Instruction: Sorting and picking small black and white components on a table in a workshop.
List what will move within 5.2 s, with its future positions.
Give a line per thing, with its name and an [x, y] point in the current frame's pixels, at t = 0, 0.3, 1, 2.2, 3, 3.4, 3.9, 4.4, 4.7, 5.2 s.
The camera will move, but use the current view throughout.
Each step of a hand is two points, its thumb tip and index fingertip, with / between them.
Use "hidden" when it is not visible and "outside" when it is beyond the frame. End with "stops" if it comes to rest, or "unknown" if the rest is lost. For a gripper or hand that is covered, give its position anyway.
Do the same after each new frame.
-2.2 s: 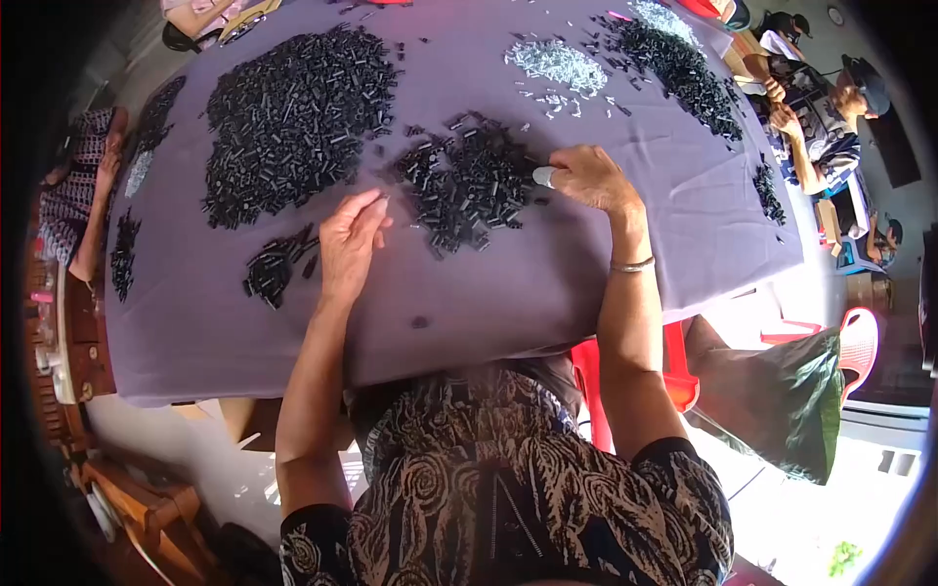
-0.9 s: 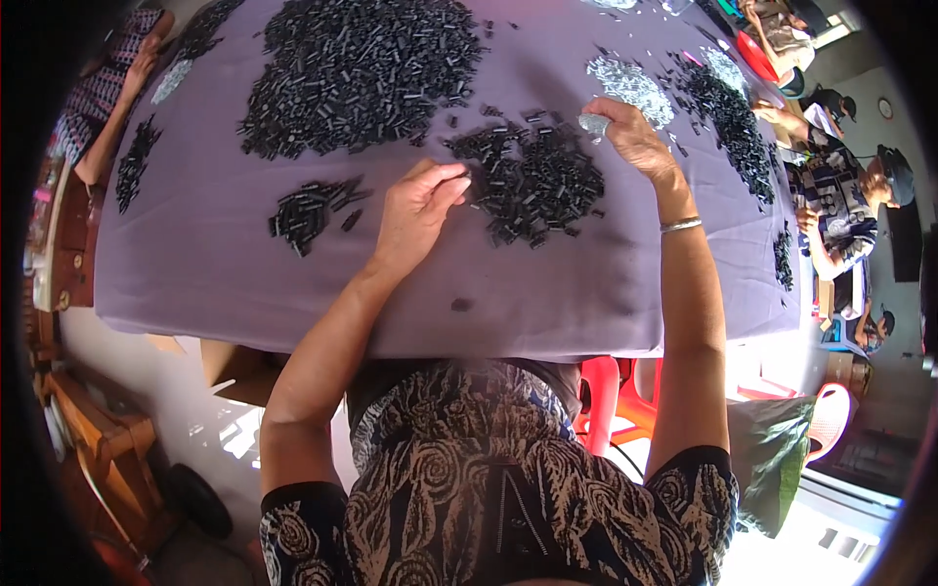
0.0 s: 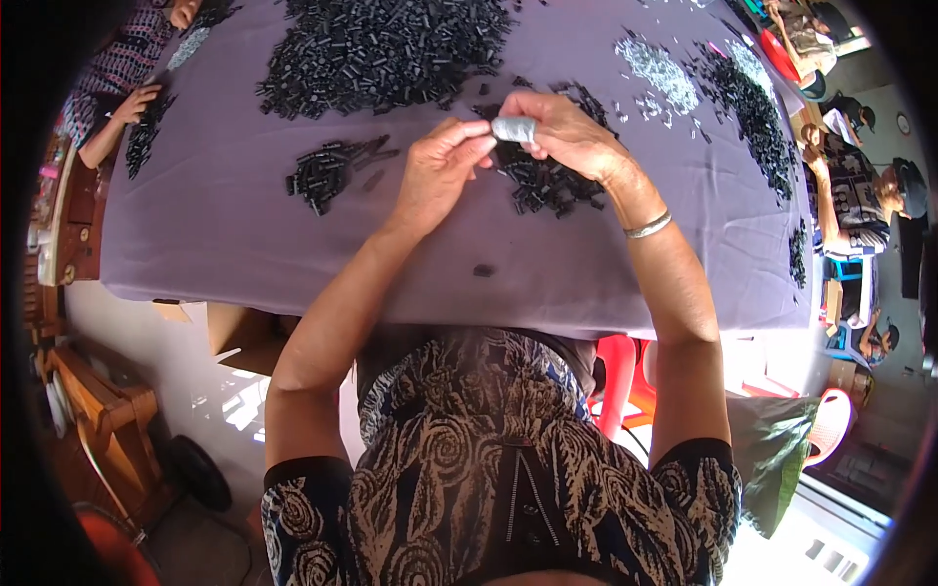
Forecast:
small black plastic tube: [490, 133] [490, 130] [494, 135] [506, 145] [506, 146] [504, 147] [508, 141] [557, 148] [564, 157] hidden
left hand: [489, 143]/[496, 129] [487, 142]/[493, 126] [492, 147]/[496, 130] [505, 156]/[509, 145] [504, 158]/[507, 143] [501, 158]/[505, 144] [501, 151]/[506, 140] [554, 159]/[558, 143] [582, 171]/[595, 140] [571, 147]/[567, 133]
right hand: [518, 132]/[511, 136] [578, 134]/[563, 128] [572, 219]/[572, 209] [534, 142]/[526, 129] [528, 144]/[520, 135] [520, 145]/[513, 139] [531, 136]/[520, 126] [579, 135]/[553, 168] [576, 134]/[558, 157] [589, 126]/[561, 157]

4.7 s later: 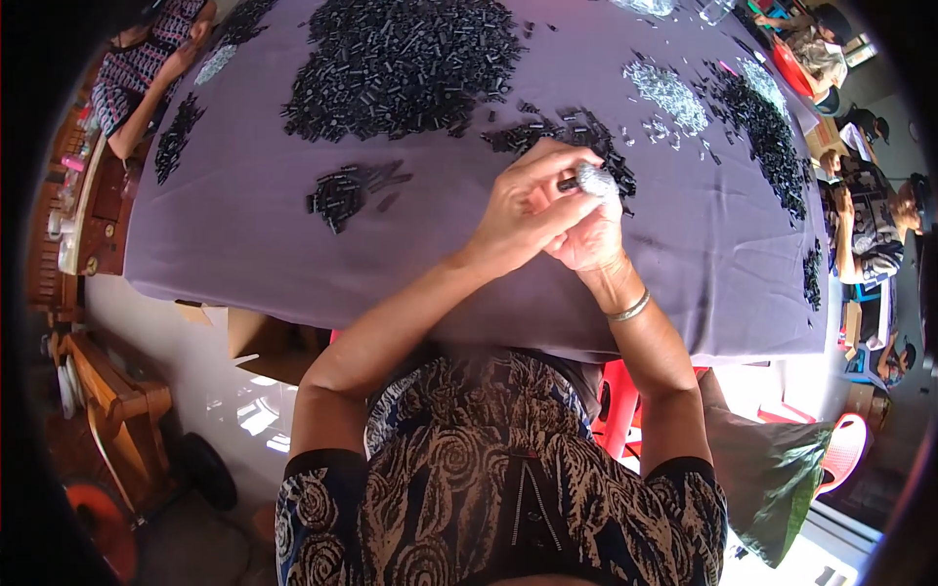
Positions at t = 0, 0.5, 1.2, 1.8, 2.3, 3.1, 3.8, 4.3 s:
left hand: [583, 196]/[595, 166] [572, 173]/[570, 160] [381, 183]/[375, 165] [502, 195]/[502, 186] [528, 185]/[527, 168] [523, 182]/[527, 171] [511, 177]/[521, 184] [515, 184]/[522, 184]
right hand: [580, 160]/[563, 183] [590, 152]/[564, 183] [615, 130]/[614, 168] [600, 136]/[598, 163] [538, 172]/[539, 200] [535, 176]/[533, 192] [538, 180]/[529, 185] [536, 173]/[529, 173]

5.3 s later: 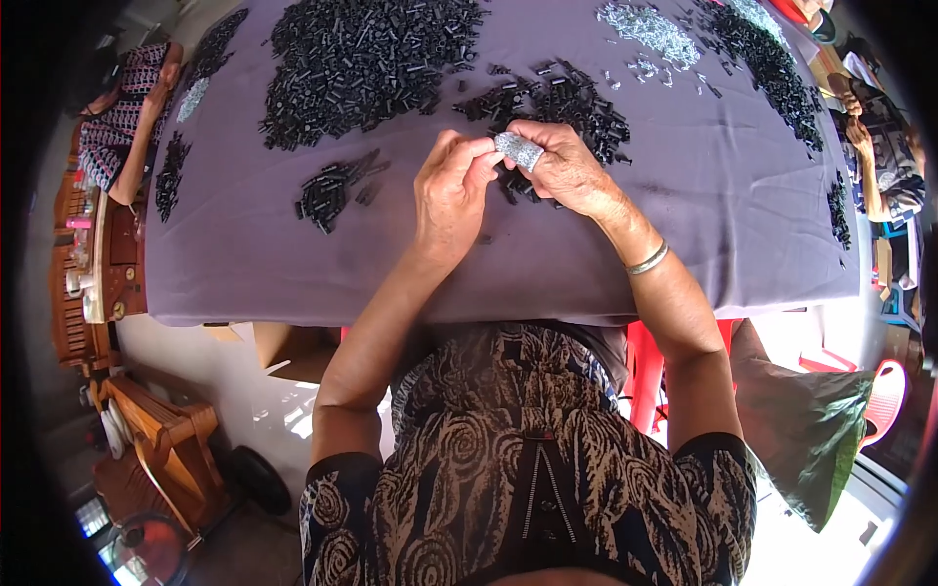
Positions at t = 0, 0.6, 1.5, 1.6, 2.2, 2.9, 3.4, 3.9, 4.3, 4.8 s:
small black plastic tube: [484, 239] [484, 239] [484, 239] [484, 239] [469, 166] [501, 154] [501, 150] [473, 141] stops
left hand: [492, 154]/[492, 143] [489, 145]/[498, 154] [479, 154]/[486, 158] [482, 188]/[485, 177] [478, 183]/[476, 165] [510, 166]/[506, 145] [506, 164]/[500, 145] [483, 150]/[479, 131] [482, 153]/[475, 140] [488, 153]/[478, 144]
right hand: [513, 150]/[513, 165] [508, 145]/[508, 140] [505, 149]/[505, 140] [514, 141]/[512, 133] [516, 148]/[505, 141] [524, 146]/[515, 143] [546, 123]/[537, 119] [545, 164]/[543, 158] [545, 195]/[546, 186] [522, 200]/[532, 187]

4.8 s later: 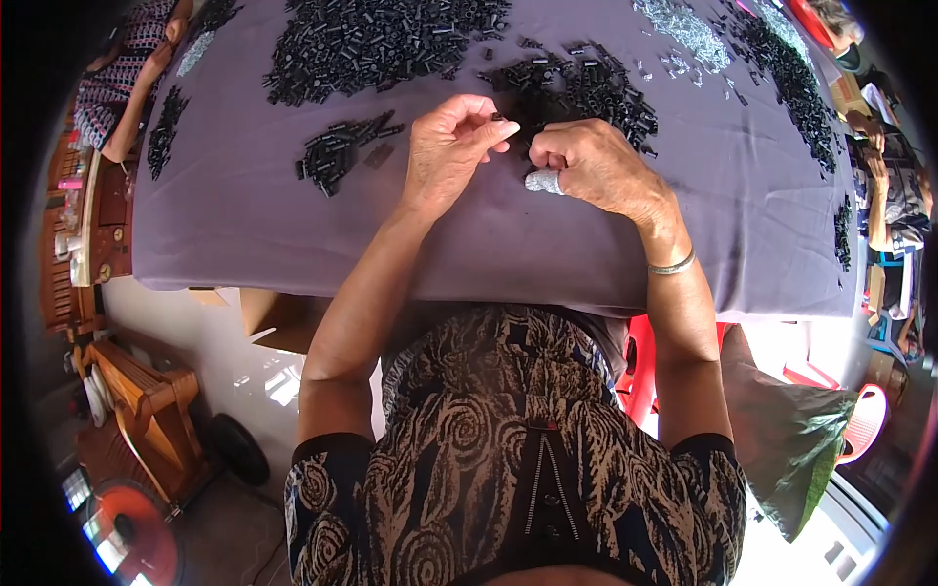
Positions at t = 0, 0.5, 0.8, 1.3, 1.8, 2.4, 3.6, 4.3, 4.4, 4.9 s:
small black plastic tube: [498, 120] [500, 119] [501, 125] [498, 118] [528, 137] [532, 142] hidden hidden hidden hidden
left hand: [509, 127]/[499, 116] [507, 126]/[501, 112] [510, 134]/[504, 116] [509, 128]/[501, 113] [532, 150]/[530, 132] [536, 154]/[534, 134] [557, 154]/[552, 129] [571, 117]/[577, 114] [569, 126]/[571, 118] [391, 150]/[378, 138]
right hand: [540, 180]/[551, 168] [538, 171]/[540, 163] [528, 177]/[537, 162] [532, 169]/[535, 163] [549, 127]/[544, 119] [539, 132]/[540, 130] [558, 121]/[540, 155] [572, 115]/[540, 139] [567, 112]/[538, 133] [548, 106]/[539, 139]

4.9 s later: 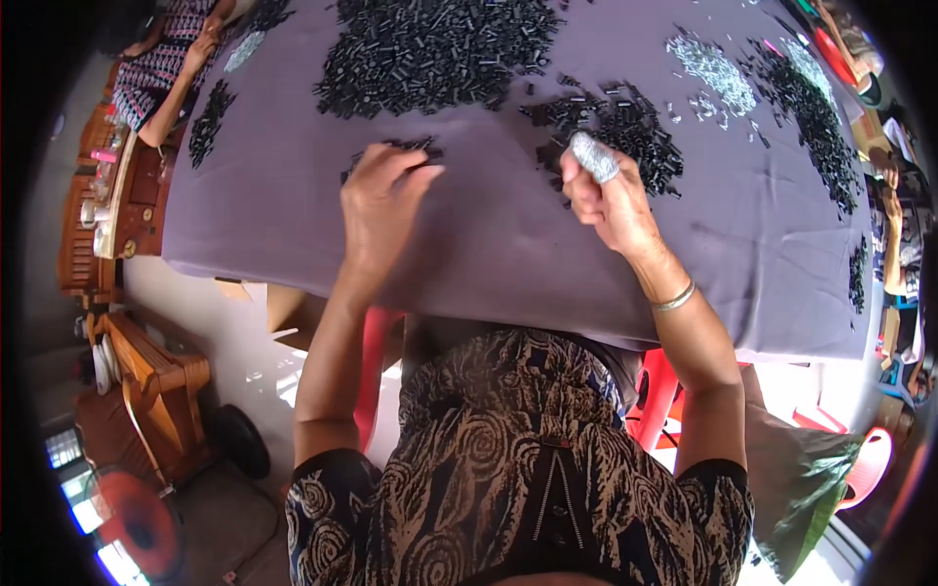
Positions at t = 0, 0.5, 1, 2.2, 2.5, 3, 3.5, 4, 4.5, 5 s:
left hand: [434, 173]/[423, 160] [490, 103]/[493, 90] [541, 101]/[541, 97] [568, 124]/[569, 114] [553, 131]/[558, 117] [565, 188]/[569, 176] [675, 157]/[684, 126] [696, 164]/[704, 149] [685, 154]/[691, 131] [693, 159]/[699, 126]
right hand: [583, 145]/[572, 175] [639, 120]/[634, 137] [645, 112]/[638, 130] [638, 106]/[640, 127] [717, 113]/[716, 107] [690, 120]/[698, 117] [706, 158]/[694, 147] [712, 160]/[707, 150] [701, 153]/[703, 145] [716, 155]/[717, 146]

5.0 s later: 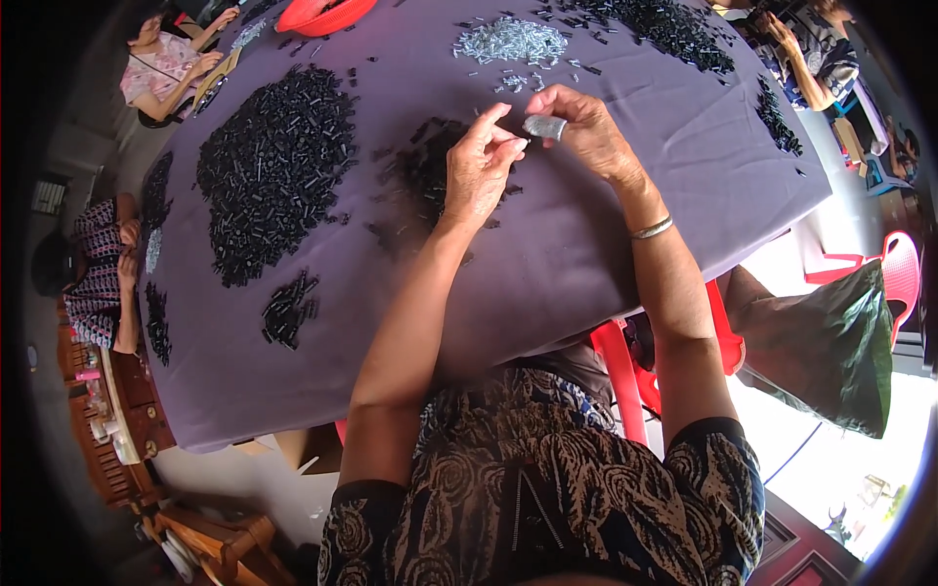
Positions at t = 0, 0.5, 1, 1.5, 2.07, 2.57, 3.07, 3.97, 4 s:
left hand: [522, 142]/[510, 108] [512, 155]/[520, 120] [492, 145]/[502, 120] [456, 126]/[466, 105] [483, 119]/[483, 96] [525, 127]/[522, 91] [533, 121]/[522, 91] [525, 129]/[518, 101] [526, 128]/[518, 100]
right hand: [540, 123]/[533, 115] [564, 110]/[557, 113] [628, 92]/[615, 80] [625, 88]/[616, 81] [612, 90]/[605, 85] [535, 115]/[534, 121] [540, 108]/[528, 117] [535, 123]/[530, 115] [536, 121]/[531, 115]

